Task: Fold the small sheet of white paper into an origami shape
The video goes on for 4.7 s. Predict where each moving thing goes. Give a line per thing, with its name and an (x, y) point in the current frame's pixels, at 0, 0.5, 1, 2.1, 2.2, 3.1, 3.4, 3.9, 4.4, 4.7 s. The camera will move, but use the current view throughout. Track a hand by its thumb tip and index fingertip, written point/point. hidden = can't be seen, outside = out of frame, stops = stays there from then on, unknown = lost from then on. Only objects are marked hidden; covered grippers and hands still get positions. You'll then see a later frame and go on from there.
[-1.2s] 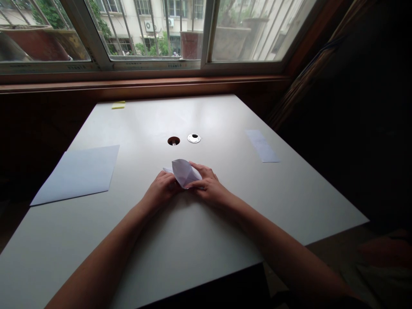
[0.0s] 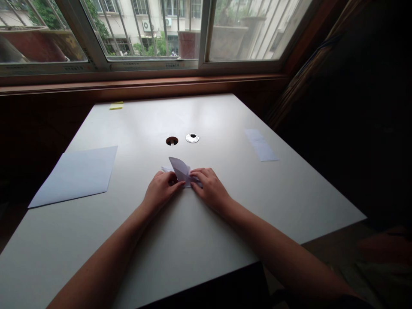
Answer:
folded white origami paper: (182, 174) (182, 172) (183, 172) (185, 178) (183, 178) (178, 179) (177, 179) (175, 184) stops
left hand: (184, 182)/(180, 180) (183, 182)/(176, 182) (179, 181)/(179, 181) (181, 184)/(178, 178) (180, 183)/(176, 166) (175, 177)/(173, 164) (169, 174)/(168, 170) (165, 171)/(165, 175) (166, 175)/(169, 175) (174, 179)/(173, 177)
right hand: (194, 183)/(189, 176) (192, 186)/(187, 183) (193, 186)/(186, 183) (194, 186)/(187, 179) (193, 187)/(187, 179) (190, 190)/(183, 184) (190, 190)/(183, 184) (189, 194)/(181, 186) (189, 196)/(179, 190) (189, 196)/(179, 191)

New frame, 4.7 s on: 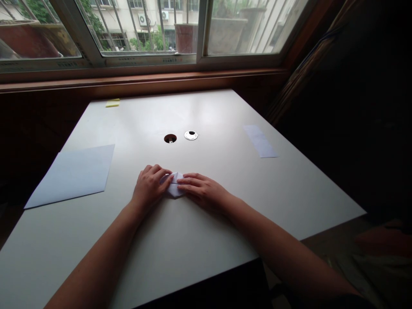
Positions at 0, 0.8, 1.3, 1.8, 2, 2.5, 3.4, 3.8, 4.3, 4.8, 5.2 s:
folded white origami paper: (174, 185) (180, 184) (180, 185) (180, 180) (181, 178) (184, 180) (184, 186) (183, 186) (182, 180) stops
left hand: (172, 177)/(171, 176) (171, 177)/(173, 175) (171, 177)/(172, 175) (172, 178)/(172, 170) (173, 179)/(173, 170) (179, 184)/(181, 181) (180, 184)/(181, 184) (180, 184)/(180, 182) (175, 183)/(176, 173) (169, 174)/(169, 168) (171, 179)/(167, 171)
right hand: (188, 194)/(177, 189) (187, 192)/(191, 179) (189, 186)/(192, 182) (194, 183)/(192, 181) (195, 181)/(192, 172) (190, 183)/(190, 181) (189, 185)/(187, 185) (190, 184)/(187, 184) (195, 179)/(192, 179) (195, 178)/(189, 168) (196, 179)/(190, 169)

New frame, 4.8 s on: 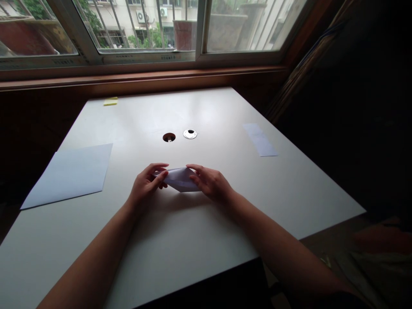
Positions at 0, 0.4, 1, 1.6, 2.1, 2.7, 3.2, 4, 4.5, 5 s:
folded white origami paper: (180, 179) (179, 178) (182, 181) (183, 183) (183, 185) (187, 185) (185, 188) stops
left hand: (167, 173)/(168, 167) (170, 178)/(166, 170) (172, 187)/(168, 177) (169, 182)/(174, 178) (165, 178)/(173, 177) (159, 172)/(168, 173) (169, 180)/(170, 171) (167, 174)/(169, 175) (160, 170)/(166, 170) (153, 166)/(163, 168)
right hand: (194, 177)/(188, 167) (195, 178)/(188, 168) (197, 178)/(193, 175) (195, 179)/(192, 175) (193, 179)/(191, 175) (193, 178)/(193, 174) (192, 180)/(191, 177) stops

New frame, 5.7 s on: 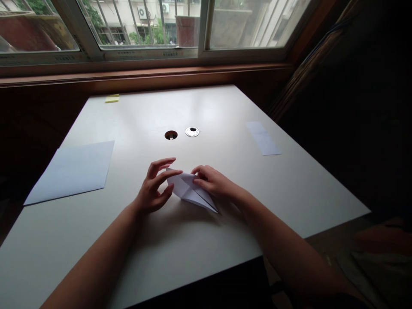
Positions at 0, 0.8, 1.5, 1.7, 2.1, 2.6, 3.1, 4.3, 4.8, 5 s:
folded white origami paper: (190, 190) (193, 184) (188, 181) (188, 178) (190, 177) (189, 177) (190, 175) (189, 179) stops
left hand: (174, 185)/(181, 172) (183, 188)/(185, 177) (180, 184)/(182, 179) (179, 182)/(180, 179) (177, 184)/(186, 177) (175, 185)/(189, 178) (172, 181)/(185, 171) (176, 180)/(179, 173) (178, 183)/(180, 182) (177, 184)/(182, 180)
right hand: (196, 181)/(192, 176) (203, 173)/(197, 173) (196, 181)/(190, 179) (198, 180)/(191, 178) (202, 177)/(194, 177) (195, 186)/(192, 182) (197, 181)/(192, 177) (195, 182)/(189, 177) stops

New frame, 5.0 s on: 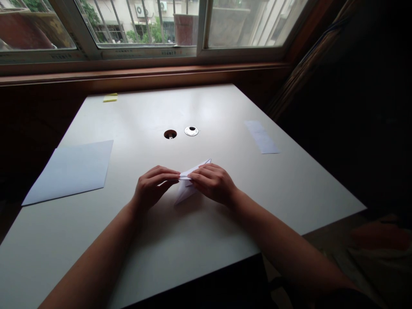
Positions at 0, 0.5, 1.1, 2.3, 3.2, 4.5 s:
left hand: (177, 183)/(181, 178) (178, 195)/(185, 194) (177, 194)/(181, 196) (171, 178)/(175, 177) (178, 186)/(175, 180) (173, 176)/(171, 171)
right hand: (194, 182)/(188, 179) (195, 183)/(186, 172) (197, 179)/(189, 167) (190, 186)/(187, 170) (188, 189)/(185, 172) (185, 190)/(194, 177)

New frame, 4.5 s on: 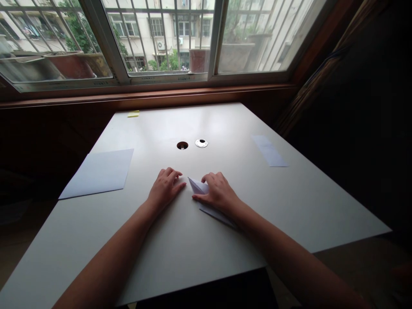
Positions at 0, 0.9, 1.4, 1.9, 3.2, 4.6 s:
folded white origami paper: (201, 190) (205, 184) (197, 180) (190, 177) (187, 183) (189, 194)
left hand: (184, 183)/(182, 178) (194, 189)/(192, 182) (191, 183)/(187, 168) (186, 177)/(183, 165) (189, 181)/(184, 175) (191, 190)/(189, 185)
right hand: (195, 197)/(203, 185) (196, 172)/(207, 170) (191, 168)/(201, 166) (195, 166)/(196, 155) (189, 172)/(194, 180) (199, 165)/(196, 162)

